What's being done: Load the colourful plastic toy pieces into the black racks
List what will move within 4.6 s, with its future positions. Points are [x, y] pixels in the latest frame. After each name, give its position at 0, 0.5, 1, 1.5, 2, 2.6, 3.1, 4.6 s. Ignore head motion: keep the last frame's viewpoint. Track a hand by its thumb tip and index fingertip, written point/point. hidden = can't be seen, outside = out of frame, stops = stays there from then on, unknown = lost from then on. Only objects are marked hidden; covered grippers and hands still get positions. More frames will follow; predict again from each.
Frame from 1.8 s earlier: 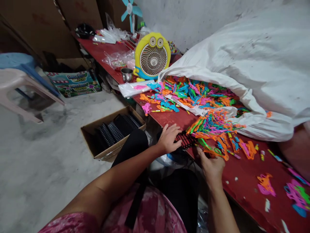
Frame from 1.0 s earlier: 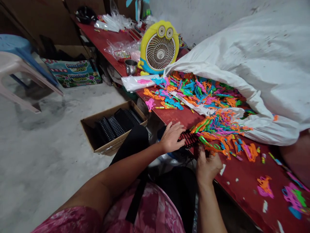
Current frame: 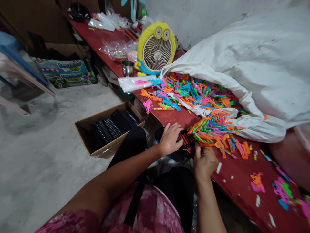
black rack with colourful toys: [196, 134] [212, 130] [211, 133] [216, 132] [215, 130] [213, 127] [222, 128] [211, 125]
left hand: [184, 141]/[186, 131] [214, 142]/[208, 138] [211, 138]/[204, 134] [216, 137]/[209, 136] [210, 132]/[206, 130] [209, 125]/[204, 122] [207, 129]/[206, 121] [200, 132]/[196, 134]
right hand: [198, 144]/[197, 150] [199, 143]/[196, 144] [202, 146]/[197, 142] [200, 138]/[197, 140] [198, 134]/[196, 135] [195, 133]/[193, 133] [205, 139]/[202, 141] [207, 134]/[203, 135]

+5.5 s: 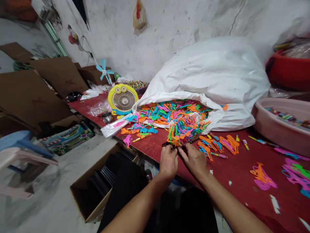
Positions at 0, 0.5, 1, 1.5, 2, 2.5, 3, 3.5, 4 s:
black rack with colourful toys: [182, 135] [179, 138] [179, 139] [179, 139] [180, 141] [180, 137] [180, 141] [179, 142] [179, 143]
left hand: [177, 154]/[179, 151] [179, 163]/[180, 154] [179, 165]/[180, 155] [179, 170]/[180, 157] [180, 174]/[181, 160] [185, 152]/[180, 143] [183, 145]/[177, 146] [168, 146]/[166, 139] [166, 156]/[168, 149]
right hand: [180, 148]/[183, 150] [180, 150]/[184, 154] [181, 150]/[184, 154] [182, 151]/[186, 154] [182, 152]/[186, 156] [182, 153]/[185, 153] [181, 152]/[184, 152] [183, 157]/[185, 157] [184, 168]/[182, 161]

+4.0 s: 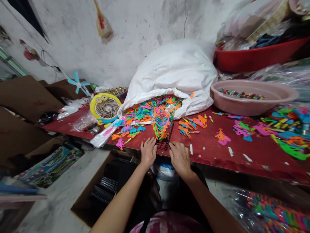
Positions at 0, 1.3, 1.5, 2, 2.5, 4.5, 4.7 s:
orange toy piece: hidden hidden hidden [201, 123] [203, 117] hidden [199, 130]
left hand: [156, 145]/[157, 139] [179, 153]/[173, 143] [179, 155]/[173, 144] [179, 154]/[173, 144] [171, 136]/[162, 124] [165, 128]/[158, 129] [170, 133]/[163, 129]
right hand: [171, 149]/[169, 145] [208, 121]/[206, 120] [208, 119]/[201, 117] [207, 122]/[203, 122] [199, 129]/[201, 128] unknown

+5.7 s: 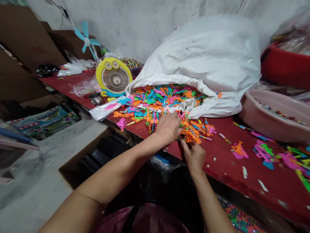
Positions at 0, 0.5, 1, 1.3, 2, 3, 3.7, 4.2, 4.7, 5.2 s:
black rack with colourful toys: [166, 129] [165, 127] [167, 130] [167, 130] [167, 129] [164, 129] [169, 128] [170, 125] [169, 124] [168, 128]
orange toy piece: [191, 135] [189, 132] [187, 130] hidden hidden hidden hidden hidden hidden hidden
left hand: [182, 129]/[177, 124] [180, 129]/[177, 124] [178, 129]/[185, 122] [190, 131]/[185, 122] [186, 126]/[193, 121] [186, 127]/[188, 124] [185, 126]/[194, 119] [185, 124]/[182, 112] [180, 122]/[180, 108] [191, 124]/[185, 121]

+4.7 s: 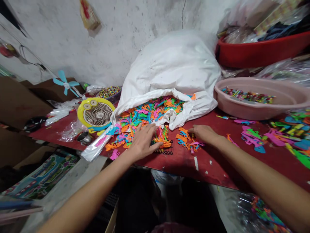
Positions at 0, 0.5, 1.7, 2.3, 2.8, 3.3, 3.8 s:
black rack with colourful toys: [157, 142] [160, 146] [154, 156] [150, 158] [147, 159] [143, 159] [146, 155]
blue and orange toy piece: hidden hidden [188, 133] [165, 151] [165, 152] [160, 152] hidden
left hand: [163, 142]/[159, 126] [175, 138]/[170, 135] [162, 150]/[164, 137] [158, 149]/[160, 137] [156, 149]/[158, 137] [156, 151]/[157, 137] [157, 154]/[158, 139]
right hand: [193, 135]/[191, 136] [192, 134]/[189, 134] [183, 141]/[183, 140] [160, 155]/[163, 153] [159, 156]/[161, 156] [157, 155]/[159, 153] [159, 156]/[160, 157]

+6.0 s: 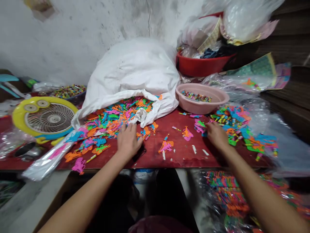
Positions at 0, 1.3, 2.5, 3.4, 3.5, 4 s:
pink and orange toy piece: hidden [165, 127] hidden [151, 134] [153, 135] hidden
left hand: [142, 135]/[139, 128] [152, 125]/[147, 122] [148, 133]/[148, 129] [148, 130]/[147, 130] [150, 129]/[148, 130] [150, 136]/[147, 130]
right hand: [207, 128]/[205, 127] [167, 134]/[166, 132] unknown

